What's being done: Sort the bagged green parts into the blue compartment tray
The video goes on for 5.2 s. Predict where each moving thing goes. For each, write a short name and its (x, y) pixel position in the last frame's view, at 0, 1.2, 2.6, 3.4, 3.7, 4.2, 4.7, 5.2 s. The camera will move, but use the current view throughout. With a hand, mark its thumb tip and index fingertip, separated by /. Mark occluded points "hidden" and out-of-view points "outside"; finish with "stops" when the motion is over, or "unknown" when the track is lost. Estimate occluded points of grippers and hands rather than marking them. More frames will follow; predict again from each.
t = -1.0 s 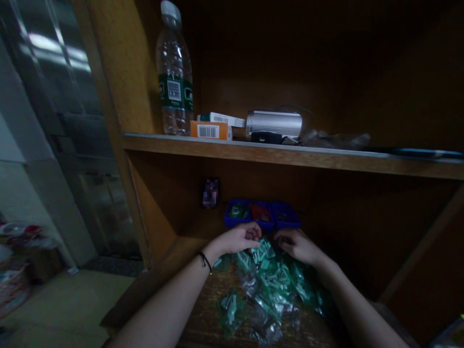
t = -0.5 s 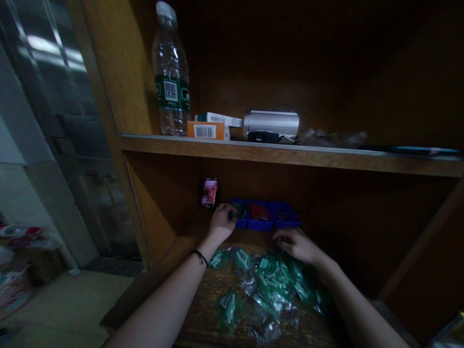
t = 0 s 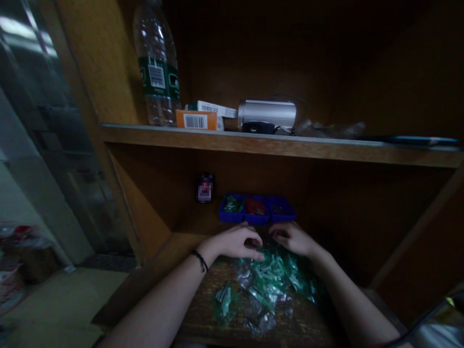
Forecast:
small bag of green parts: (261, 258) (256, 241) (234, 205) (231, 201) (231, 202) (231, 202) hidden hidden
small bag of green parts: hidden (270, 231) (275, 228) (271, 231) (271, 230) (266, 237) (230, 202) (235, 203)
left hand: (264, 262)/(264, 248) (254, 233)/(254, 231) (229, 204)/(234, 198) (245, 221)/(246, 206) (246, 219)/(246, 206) (264, 233)/(263, 235) (220, 198)/(221, 202) (236, 204)/(236, 206)
right hand: (276, 237)/(270, 238) (278, 220)/(278, 226) (282, 217)/(283, 223) (278, 220)/(279, 227) (277, 219)/(278, 224) (272, 223)/(273, 229) (281, 218)/(278, 223) (277, 221)/(272, 222)

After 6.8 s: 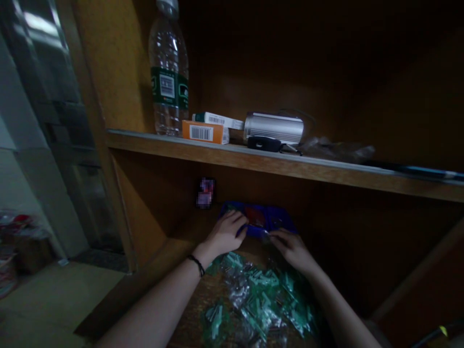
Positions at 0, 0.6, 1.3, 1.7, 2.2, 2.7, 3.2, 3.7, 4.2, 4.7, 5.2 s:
small clear bag of parts: (269, 238) (281, 220) (280, 221) (280, 221) (280, 221) hidden hidden hidden hidden hidden hidden
small clear bag of parts: hidden hidden hidden hidden (274, 244) (270, 240) (267, 246) (280, 221) (280, 221) (280, 221) hidden
small bag of green parts: hidden hidden hidden hidden hidden hidden hidden hidden hidden (238, 257) (240, 239)
small bag of green parts: hidden hidden hidden hidden hidden hidden hidden (261, 270) (261, 270) (262, 268) (268, 256)
left hand: (247, 228)/(250, 227) (269, 268)/(280, 270) (263, 258)/(259, 258) (266, 257)/(273, 255) (267, 258)/(271, 257) (266, 259)/(269, 257) (265, 259)/(270, 259) (261, 246)/(258, 254) (248, 250)/(253, 251) (244, 269)/(250, 247) (245, 247)/(248, 240)
right hand: (273, 237)/(267, 236) (294, 231)/(288, 220) (281, 247)/(276, 240) (280, 251)/(280, 245) (280, 245)/(281, 247) (278, 243)/(272, 238) (271, 252)/(266, 255) (286, 228)/(281, 223) (268, 267)/(262, 256) (268, 268)/(266, 261) (272, 259)/(273, 254)

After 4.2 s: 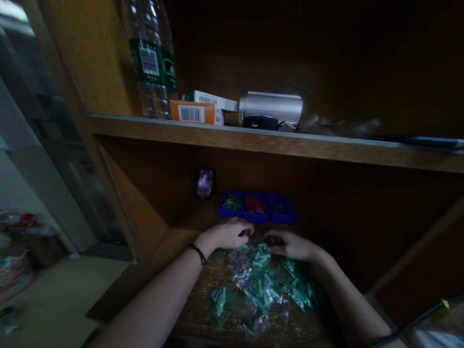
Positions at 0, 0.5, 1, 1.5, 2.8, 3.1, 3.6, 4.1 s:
small bag of green parts: hidden (239, 244) (240, 227) (222, 198) (233, 202) (232, 204) (232, 204) hidden
small bag of green parts: (260, 255) (262, 253) (267, 241) (271, 238) (267, 230) (255, 231) (219, 196) (229, 202)
left hand: (248, 237)/(253, 238) (244, 255)/(250, 234) (245, 234)/(247, 228) (224, 202)/(219, 191) (236, 210)/(239, 198) (262, 238)/(263, 229) (219, 198)/(219, 198) (225, 202)/(226, 196)
right hand: (268, 252)/(262, 242) (268, 253)/(266, 246) (272, 245)/(272, 240) (274, 240)/(273, 236) (270, 231)/(267, 228) (264, 231)/(258, 231) (273, 227)/(267, 214) (272, 228)/(265, 219)

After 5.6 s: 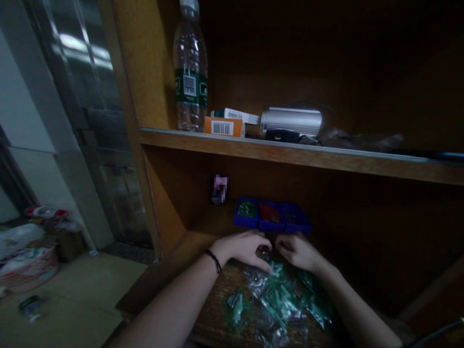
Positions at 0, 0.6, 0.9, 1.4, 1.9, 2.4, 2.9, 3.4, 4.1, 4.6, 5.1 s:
small bag of green parts: (275, 269) (265, 236) (244, 206) (251, 210) (250, 209) stops
small clear bag of parts: hidden hidden hidden hidden hidden hidden hidden (270, 250) (277, 238) (293, 219) (293, 218)
small clear bag of parts: hidden hidden hidden hidden hidden hidden hidden (255, 263) (253, 253) (257, 240) (261, 251)
left hand: (271, 275)/(273, 254) (265, 231)/(262, 232) (237, 204)/(236, 204) (254, 219)/(252, 206) (257, 223)/(255, 211) (252, 230)/(254, 214) (274, 279)/(276, 256) (265, 253)/(268, 243) (256, 257)/(254, 253) (262, 235)/(260, 234) (271, 245)/(270, 241)
right hand: (281, 249)/(279, 255) (286, 238)/(283, 244) (285, 239)/(282, 244) (285, 240)/(281, 245) (284, 244)/(280, 248) (283, 245)/(281, 250) (284, 246)/(281, 250) (275, 248)/(269, 239) (281, 239)/(277, 233) (294, 224)/(291, 215) (275, 241)/(272, 249)

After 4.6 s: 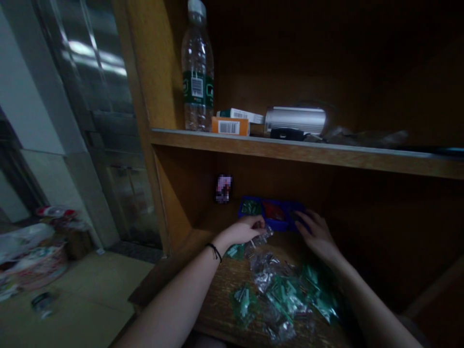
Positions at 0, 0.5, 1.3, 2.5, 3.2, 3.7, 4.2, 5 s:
small clear bag of parts: (262, 237) (266, 248) (268, 244) (298, 218) (298, 218) hidden hidden hidden
small clear bag of parts: hidden hidden hidden hidden hidden hidden (270, 254) (264, 247)
left hand: (267, 232)/(265, 231) (276, 241)/(275, 238) (276, 231)/(277, 231) (254, 222)/(248, 202) (251, 221)/(245, 202) (276, 268)/(279, 248) (280, 270)/(280, 257) (269, 265)/(274, 246)
right hand: (298, 221)/(295, 213) (280, 238)/(277, 246) (277, 241)/(272, 247) (304, 228)/(302, 228) (303, 228)/(301, 228) (299, 228)/(293, 224) (293, 235)/(288, 233) (282, 258)/(275, 254)

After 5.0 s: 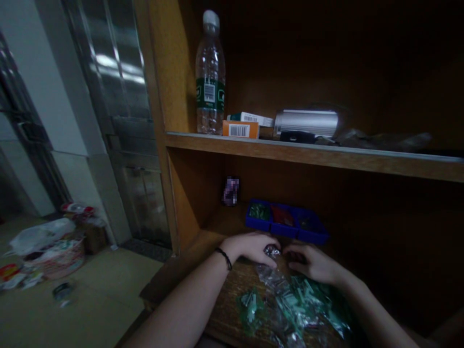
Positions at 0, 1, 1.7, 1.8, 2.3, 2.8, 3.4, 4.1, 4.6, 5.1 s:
small clear bag of parts: (289, 263) (290, 255) (306, 223) (309, 223) (309, 223) hidden hidden hidden hidden hidden
small clear bag of parts: (273, 251) (273, 234) (273, 235) (273, 234) (279, 241) (303, 217) (308, 223) (308, 223) hidden hidden
small clear bag of parts: hidden hidden (270, 246) (271, 249) (273, 253) (271, 249) (282, 247) (277, 246) (306, 222) (309, 224)
left hand: (277, 271)/(283, 251) (274, 234)/(278, 226) (277, 238)/(279, 230) (278, 242)/(281, 232) (284, 252)/(287, 239) (279, 243)/(282, 231) (279, 240)/(282, 229) (280, 239)/(279, 238) (275, 233)/(275, 234) (254, 234)/(260, 234)
right hand: (291, 264)/(283, 259) (292, 249)/(287, 250) (303, 231)/(297, 226) (293, 242)/(285, 239) (290, 246)/(285, 252) (311, 224)/(307, 223) (295, 243)/(291, 252) (289, 248)/(279, 246) (316, 223)/(311, 217) (292, 256)/(286, 253)

